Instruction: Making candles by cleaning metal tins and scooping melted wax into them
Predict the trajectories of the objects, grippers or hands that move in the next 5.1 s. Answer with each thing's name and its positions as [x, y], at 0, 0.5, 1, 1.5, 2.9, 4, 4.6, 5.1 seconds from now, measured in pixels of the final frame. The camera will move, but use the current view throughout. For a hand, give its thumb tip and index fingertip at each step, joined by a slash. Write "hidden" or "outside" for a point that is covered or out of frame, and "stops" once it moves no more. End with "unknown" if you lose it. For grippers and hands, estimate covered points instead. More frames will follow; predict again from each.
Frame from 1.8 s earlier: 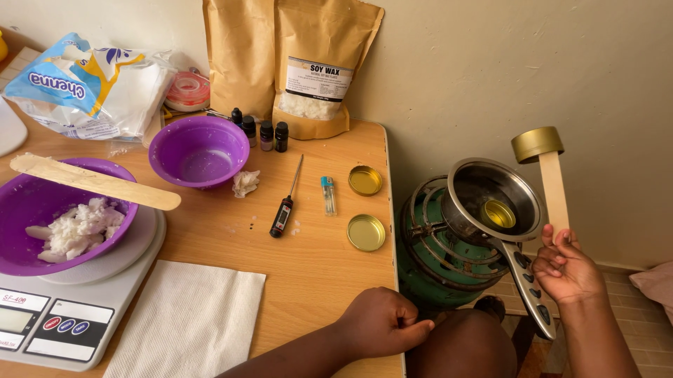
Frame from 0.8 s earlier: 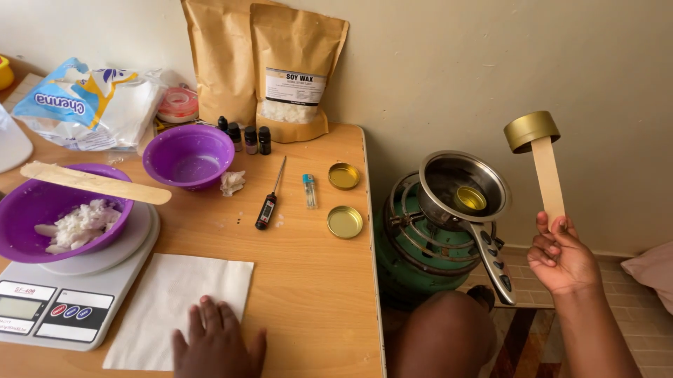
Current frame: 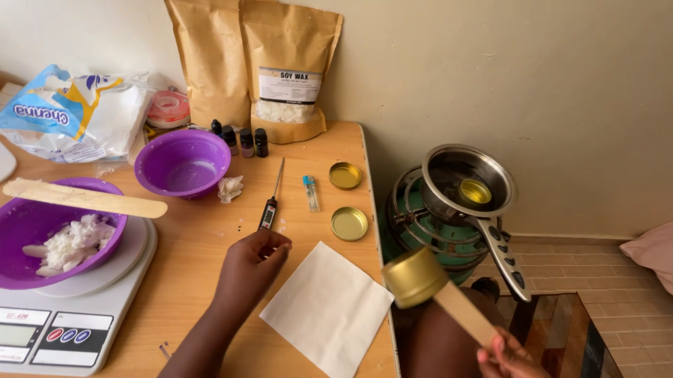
wooden stirring stick: [469, 317] [390, 290] [545, 175] [498, 190] [514, 178] [533, 173] [555, 178] [507, 322]
gold metal tin: [414, 277] [327, 281] [321, 270] stops
gold metal tin: [474, 192] [474, 192] [474, 192] [474, 192] [487, 136] [516, 127] [530, 124] [452, 289]
left hand: [288, 245]/[291, 247] [283, 241]/[285, 255] [350, 327]/[325, 337] [357, 333]/[336, 344] [375, 343]/[336, 341] [375, 341]/[335, 339] [341, 291]/[314, 315] [278, 253]/[285, 286]
right hand: [501, 340]/[484, 326] [437, 299]/[425, 293] [597, 182]/[592, 179] [523, 187]/[513, 190] [528, 213]/[536, 215] [539, 204]/[542, 212] [560, 212]/[568, 222] [533, 333]/[508, 353]

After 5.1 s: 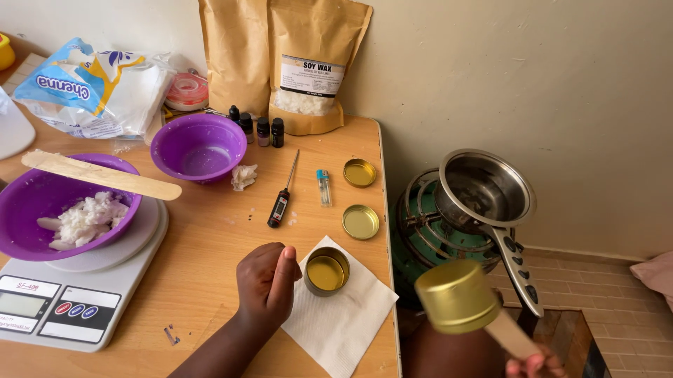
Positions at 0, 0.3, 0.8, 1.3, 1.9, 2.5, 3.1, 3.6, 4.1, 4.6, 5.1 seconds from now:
wooden stirring stick: [511, 336] [478, 337] [398, 338] [375, 273] [273, 221] [272, 221] [277, 222] [272, 221] [275, 221] [298, 228] [382, 218]
gold metal tin: [456, 297] [419, 304] [324, 322] stops
gold tin lid: [360, 172] [360, 172] [360, 172] [360, 172] [363, 174] [473, 147] [489, 209] stops
pale gold tin lid: [360, 222] [360, 222] [360, 222] [360, 222] [360, 222] [360, 222] [360, 222] [394, 188] [467, 187] stops
left hand: [288, 249]/[292, 284] [277, 244]/[290, 278] [264, 241]/[279, 276] [366, 344]/[379, 301] [293, 255]/[306, 278] [294, 259]/[306, 284] [297, 257]/[311, 283] [294, 256]/[308, 283] [297, 257]/[311, 283] [314, 266]/[344, 261] [333, 294]/[321, 233]

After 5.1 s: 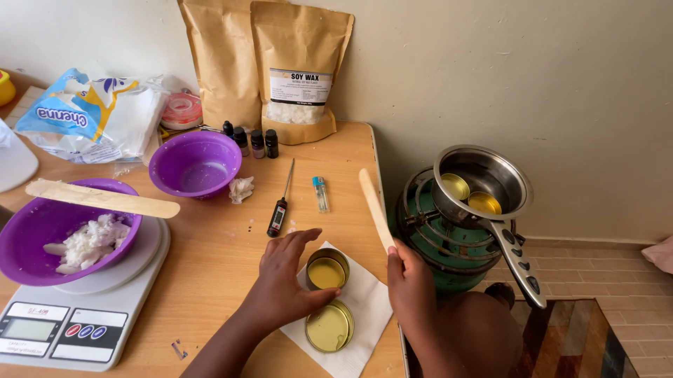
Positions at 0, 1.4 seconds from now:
wooden stirring stick: [379, 215] [360, 222]
gold metal tin: [327, 271] [298, 238]
left hand: [336, 293]/[320, 235] [314, 250]/[283, 214]
right hand: [393, 249]/[383, 255] [316, 355]/[333, 295]

